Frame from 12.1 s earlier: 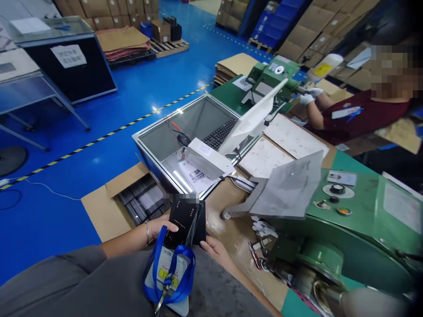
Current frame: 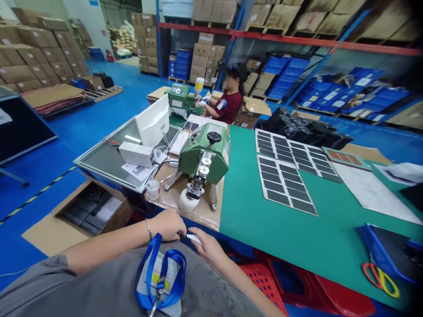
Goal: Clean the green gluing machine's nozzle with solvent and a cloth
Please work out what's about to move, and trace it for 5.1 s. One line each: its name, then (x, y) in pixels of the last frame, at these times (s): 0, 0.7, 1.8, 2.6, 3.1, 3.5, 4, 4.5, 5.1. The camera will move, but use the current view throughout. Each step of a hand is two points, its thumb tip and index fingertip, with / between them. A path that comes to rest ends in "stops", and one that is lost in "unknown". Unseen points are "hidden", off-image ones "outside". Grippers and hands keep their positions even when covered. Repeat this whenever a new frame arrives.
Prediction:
solvent squeeze bottle: (153, 189) (153, 183) (162, 193) (158, 194) (159, 193) (160, 193) (160, 194) (157, 191) (156, 195)
black cleaning brush: (192, 237) (204, 207) (204, 204) (204, 202) (198, 196) (198, 195) (207, 198) (200, 195) (207, 199)
left hand: (182, 238)/(187, 237) (160, 191)/(156, 181) (158, 204)/(164, 192) (155, 206)/(162, 190) (156, 205)/(163, 188) (158, 205)/(164, 187) (157, 205)/(165, 188) (154, 203)/(163, 187) (152, 208)/(162, 191)
right hand: (194, 242)/(187, 233) (210, 211)/(212, 217) (211, 208)/(213, 211) (210, 204)/(213, 211) (209, 200)/(212, 207) (209, 199)/(213, 206) (213, 197)/(218, 206) (209, 197)/(214, 205) (212, 199)/(217, 208)

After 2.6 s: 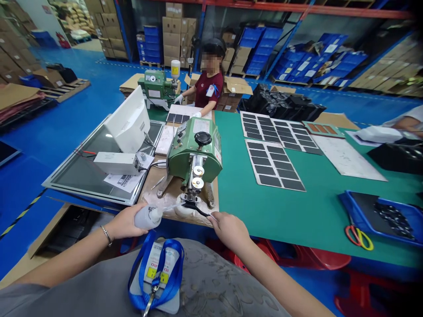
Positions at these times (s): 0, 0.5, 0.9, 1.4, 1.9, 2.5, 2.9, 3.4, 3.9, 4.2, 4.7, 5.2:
solvent squeeze bottle: (147, 217) (148, 216) (150, 215) (150, 216) (147, 213) (146, 218) (145, 214) (144, 212) (145, 212) (142, 209) (136, 195) (141, 193)
black cleaning brush: (200, 211) (193, 206) (193, 207) (204, 208) (195, 206) (204, 209) (195, 207) (197, 210) (200, 211) (203, 209) (189, 205) (204, 208)
left hand: (147, 231)/(152, 208) (149, 229)/(153, 205) (150, 228)/(154, 204) (149, 229)/(155, 205) (145, 227)/(153, 204) (144, 234)/(153, 208) (146, 228)/(154, 204) (145, 225)/(152, 203) (145, 223)/(152, 201) (143, 221)/(146, 197) (142, 202)/(133, 188) (148, 197)/(138, 187)

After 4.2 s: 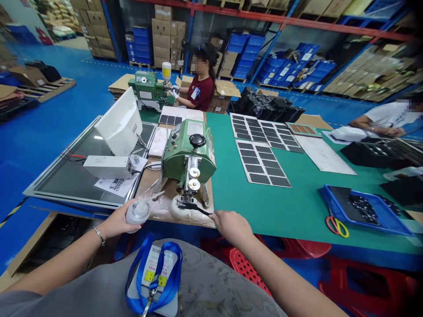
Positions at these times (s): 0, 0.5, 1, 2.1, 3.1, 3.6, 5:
solvent squeeze bottle: (137, 213) (130, 199) (135, 196) (136, 197) (136, 197) (136, 197) (141, 205)
black cleaning brush: (199, 210) (185, 206) (200, 209) (196, 208) (188, 207) (192, 208) (195, 210)
left hand: (139, 226)/(140, 200) (137, 206)/(126, 192) (142, 200)/(131, 190) (136, 223)/(134, 216) (135, 227)/(134, 220) (143, 222)/(143, 215) (146, 213)/(139, 196)

